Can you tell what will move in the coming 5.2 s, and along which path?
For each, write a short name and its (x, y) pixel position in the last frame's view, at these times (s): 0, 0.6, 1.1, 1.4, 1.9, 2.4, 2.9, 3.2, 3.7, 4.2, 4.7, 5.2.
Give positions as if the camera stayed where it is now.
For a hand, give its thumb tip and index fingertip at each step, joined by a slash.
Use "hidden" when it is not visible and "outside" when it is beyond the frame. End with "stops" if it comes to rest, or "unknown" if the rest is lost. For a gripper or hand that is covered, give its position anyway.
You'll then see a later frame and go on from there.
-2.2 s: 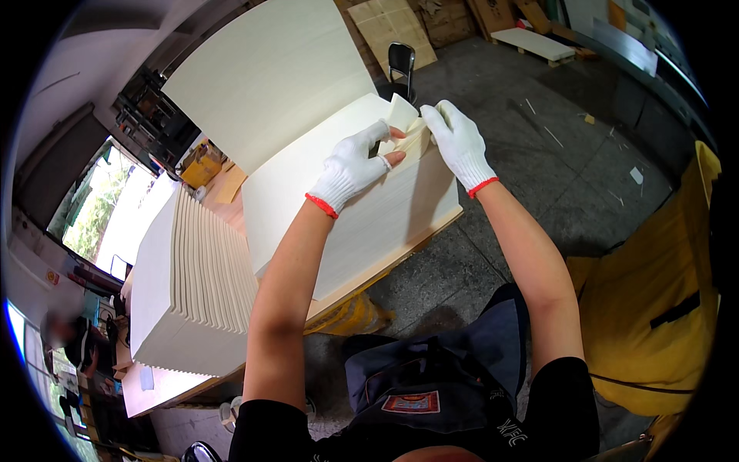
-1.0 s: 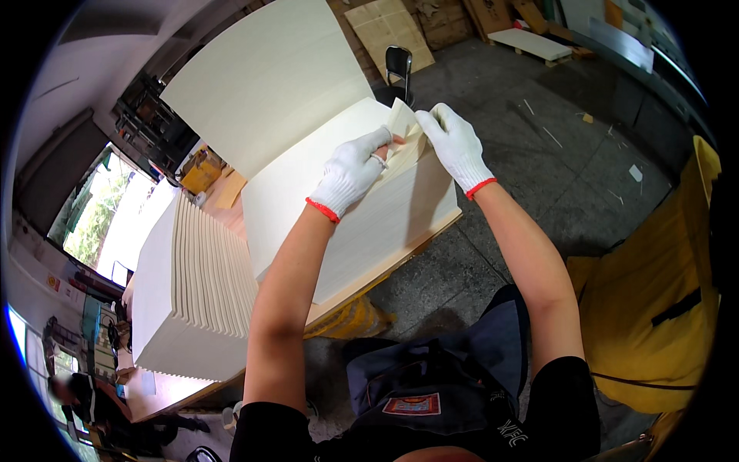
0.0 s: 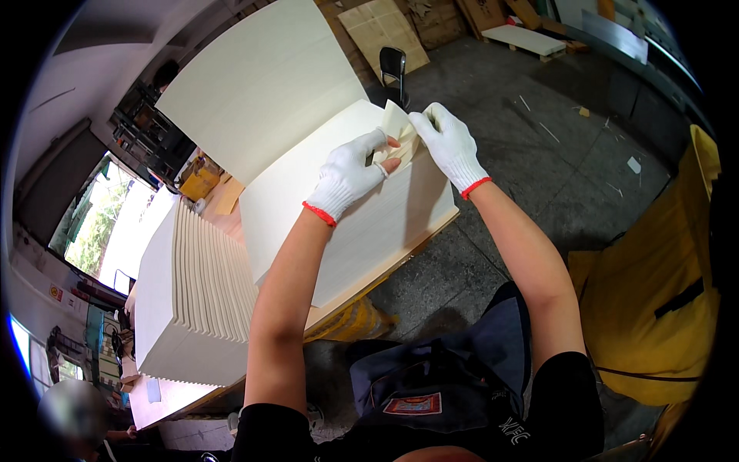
bundle of white paper sheets: (309, 171) (310, 171) (302, 169) (251, 148) (184, 194) (212, 157) (145, 203) (141, 259) (159, 289) stops
left hand: (394, 159)/(390, 145) (396, 165)/(393, 150) (372, 155)/(368, 145) (212, 113)/(208, 122) (117, 208)/(122, 207) (78, 180)/(86, 154) (92, 307)/(90, 287) (114, 336)/(108, 322) (146, 360)/(140, 348) (147, 362)/(141, 354) stops
right hand: (412, 114)/(427, 130) (414, 118)/(428, 131) (402, 97)/(408, 101) (258, 237)/(265, 187) (276, 289)/(268, 240) (216, 158)/(175, 134) (128, 184)/(141, 159) (143, 247)/(152, 236) (176, 317)/(176, 289) (181, 313)/(178, 297) stops

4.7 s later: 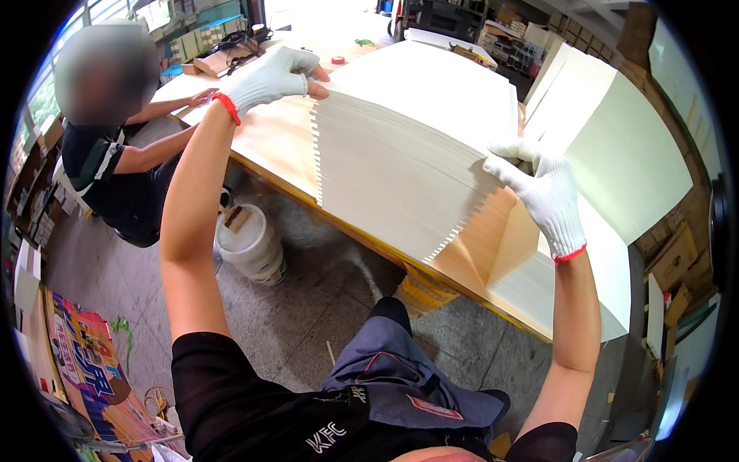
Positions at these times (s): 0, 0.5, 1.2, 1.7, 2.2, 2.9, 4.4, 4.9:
bundle of white paper sheets: (421, 90) (426, 91) (425, 89) (464, 85) stops
bundle of white paper sheets: (603, 256) (603, 256) (603, 256) (603, 256) (617, 258) (621, 266) stops
left hand: (321, 94)/(318, 82) (317, 97)/(314, 85) (310, 89)/(304, 77) (563, 230)/(579, 224) (604, 281)/(607, 282) (610, 302)/(617, 289) stops
right hand: (488, 165)/(489, 152) (485, 168)/(488, 154) (479, 165)/(483, 144) (617, 298)/(627, 302) (633, 289)/(629, 301) (640, 303)/(626, 306) stops

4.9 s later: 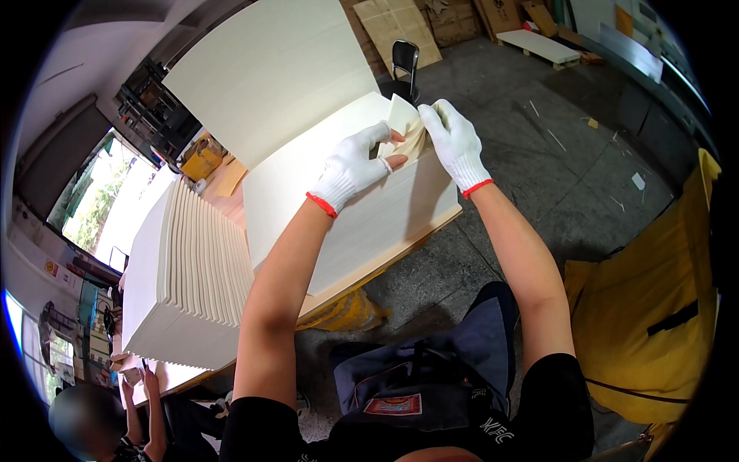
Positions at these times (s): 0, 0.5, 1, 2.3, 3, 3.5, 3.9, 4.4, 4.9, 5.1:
bundle of white paper sheets: (314, 162) (313, 161) (315, 160) (314, 159) (318, 161) (317, 161) (317, 160) (316, 161) (305, 161) (282, 150)
left hand: (399, 160)/(394, 145) (397, 146)/(399, 132) (402, 159)/(393, 139) (390, 143)/(405, 139) (395, 147)/(401, 139) (404, 158)/(401, 140) (397, 148)/(404, 137) (403, 160)/(399, 140) (375, 153)/(369, 141) (294, 96)/(282, 102)
right hand: (423, 107)/(432, 122) (421, 106)/(432, 124) (423, 107)/(432, 124) (419, 118)/(434, 129) (428, 111)/(440, 130) (427, 111)/(438, 128) (428, 110)/(438, 129) (427, 112)/(438, 128) (429, 99)/(434, 102) (311, 189)/(324, 156)

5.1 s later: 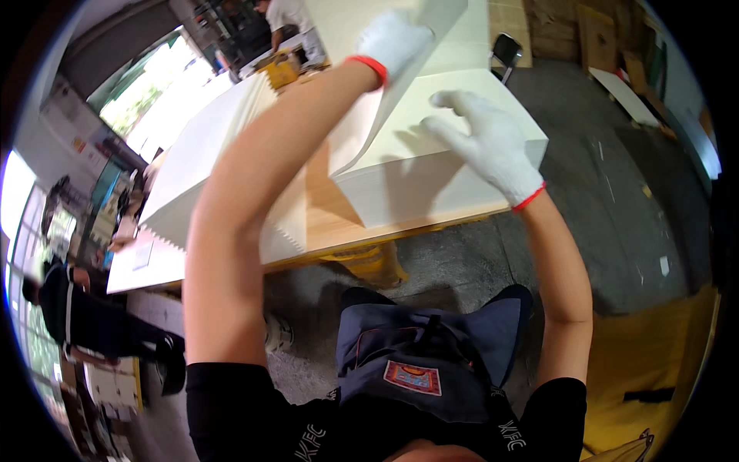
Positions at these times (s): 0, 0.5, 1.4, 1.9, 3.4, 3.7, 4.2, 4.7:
bundle of white paper sheets: (387, 81) (248, 85) (239, 32) (185, 157) (175, 169) (175, 168) (178, 163) (181, 160)
left hand: (427, 37)/(407, 39) (197, 62)/(200, 60) (142, 86)/(119, 59) (148, 201)/(145, 193) (155, 220)/(154, 209) (155, 221)/(153, 211) (155, 221)/(154, 210) (137, 193)/(130, 167)
right hand: (429, 120)/(442, 99) (330, 194)/(345, 148) outside (241, 121)/(271, 114) (229, 170)/(228, 155) (229, 172)/(226, 156) (235, 171)/(236, 156) (253, 194)/(242, 157)

